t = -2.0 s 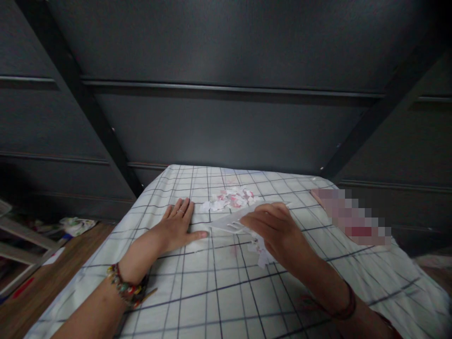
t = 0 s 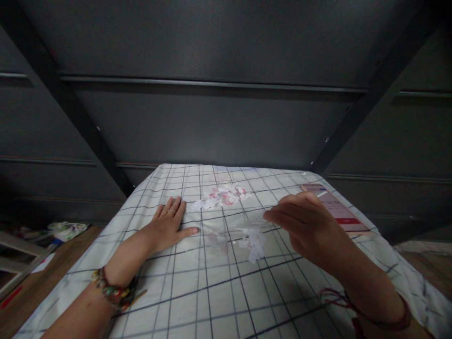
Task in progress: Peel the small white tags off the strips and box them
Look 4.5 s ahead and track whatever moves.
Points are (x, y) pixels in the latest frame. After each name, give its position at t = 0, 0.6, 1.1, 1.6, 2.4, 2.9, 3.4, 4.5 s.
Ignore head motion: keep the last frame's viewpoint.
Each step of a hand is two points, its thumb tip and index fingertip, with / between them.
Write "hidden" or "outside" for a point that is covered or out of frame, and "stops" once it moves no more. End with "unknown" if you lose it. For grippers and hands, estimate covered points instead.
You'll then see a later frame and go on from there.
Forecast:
translucent plastic set square: (263, 218) (263, 223) (259, 229) (252, 228) (251, 208) (258, 197) (257, 205) (254, 215)
left hand: (198, 228)/(184, 202) (199, 228)/(184, 202) (198, 228)/(184, 202) (199, 229)/(184, 203) (201, 230)/(191, 202) (201, 229)/(191, 202) (206, 234)/(201, 204) (206, 233)/(202, 207)
right hand: (292, 218)/(261, 222) (294, 218)/(266, 228) (283, 225)/(261, 238) (282, 223)/(259, 235) (276, 208)/(253, 210) (281, 204)/(257, 201) (283, 207)/(261, 210) (283, 214)/(256, 217)

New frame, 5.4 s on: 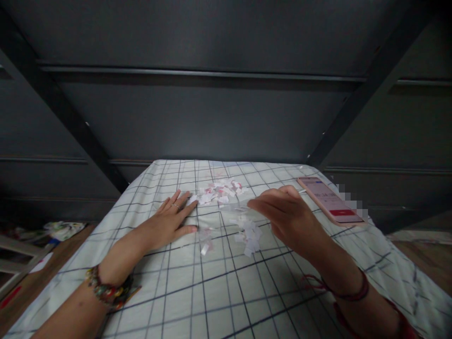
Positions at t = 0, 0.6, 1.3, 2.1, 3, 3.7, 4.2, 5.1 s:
translucent plastic set square: (248, 207) (255, 198) (269, 206) (252, 203) (256, 197) (252, 200) (258, 201) (267, 195)
right hand: (274, 205)/(248, 211) (281, 202)/(256, 204) (295, 202)/(268, 208) (278, 203)/(255, 206) (282, 200)/(259, 202) (278, 201)/(254, 204) (284, 202)/(260, 204) (290, 199)/(268, 197)

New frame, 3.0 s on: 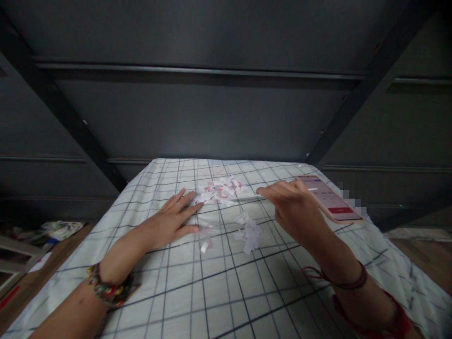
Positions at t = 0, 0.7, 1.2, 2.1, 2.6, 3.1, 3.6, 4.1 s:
translucent plastic set square: (256, 195) (251, 198) (257, 198) (267, 192) (260, 198) (258, 200) (266, 197) (266, 196)
right hand: (281, 198)/(258, 200) (277, 198)/(253, 201) (283, 200)/(259, 201) (289, 197)/(267, 195) (287, 202)/(264, 205) (285, 204)/(261, 205) (289, 199)/(265, 201) (289, 199)/(268, 201)

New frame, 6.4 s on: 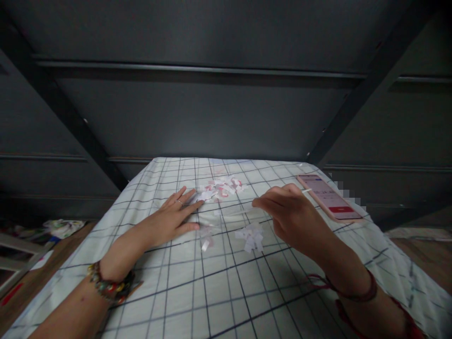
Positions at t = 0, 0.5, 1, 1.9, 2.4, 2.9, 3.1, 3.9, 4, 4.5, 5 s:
translucent plastic set square: (252, 207) (250, 204) (258, 200) (277, 197) (257, 191) (243, 198) (245, 206) (270, 207) (265, 208) (252, 213) (249, 214)
right hand: (280, 209)/(255, 214) (276, 205)/(254, 209) (288, 205)/(261, 207) (302, 198)/(277, 200) (284, 195)/(256, 192) (266, 200)/(244, 202) (268, 202)/(245, 209) (300, 205)/(269, 205) (295, 207)/(263, 207) (283, 209)/(255, 216) (283, 208)/(254, 215)

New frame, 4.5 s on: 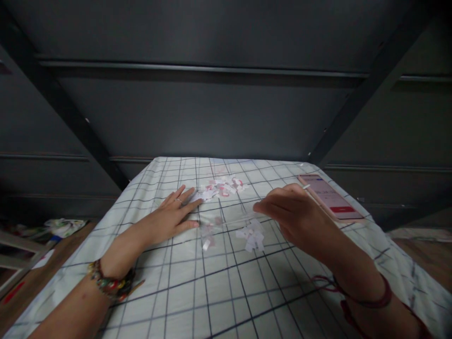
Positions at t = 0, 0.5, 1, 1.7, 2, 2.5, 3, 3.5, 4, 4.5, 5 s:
translucent plastic set square: (254, 213) (251, 214) (256, 205) (241, 199) (260, 190) (281, 175) (241, 168) (209, 180) (201, 181) (225, 178) (233, 167)
pile of pink and white paper scraps: (222, 187) (222, 187) (222, 187) (222, 187) (222, 187) (222, 187) (222, 187) (222, 187) (215, 191) (232, 187) (228, 189)
left hand: (199, 225)/(202, 201) (197, 222)/(198, 199) (194, 222)/(196, 199) (192, 215)/(184, 192) (191, 215)/(179, 194) (191, 215)/(179, 194) (192, 214)/(180, 194) stops
right hand: (285, 208)/(257, 216) (284, 208)/(255, 214) (285, 203)/(256, 209) (263, 200)/(239, 198) (276, 189)/(262, 189) (298, 172)/(283, 174) (265, 166)/(240, 160) (216, 174)/(213, 180) (211, 167)/(204, 177) (237, 165)/(226, 174) (243, 161)/(233, 166)

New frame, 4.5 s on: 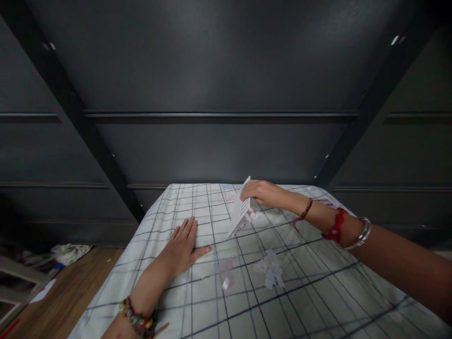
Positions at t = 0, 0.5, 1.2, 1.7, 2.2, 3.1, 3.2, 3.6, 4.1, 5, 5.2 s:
translucent plastic set square: (240, 207) (247, 195) (258, 222) (264, 228) (274, 233) (283, 232) (284, 231) (286, 228) (283, 230) (282, 236) (282, 231)
right hand: (251, 194)/(242, 203) (256, 190)/(246, 195) (282, 222)/(258, 220) (285, 228)/(266, 227) (297, 236)/(276, 233) (309, 233)/(286, 234) (310, 232)/(288, 232) (315, 231)/(289, 231) (311, 233)/(285, 232) (302, 241)/(286, 239) (305, 237)/(284, 233)

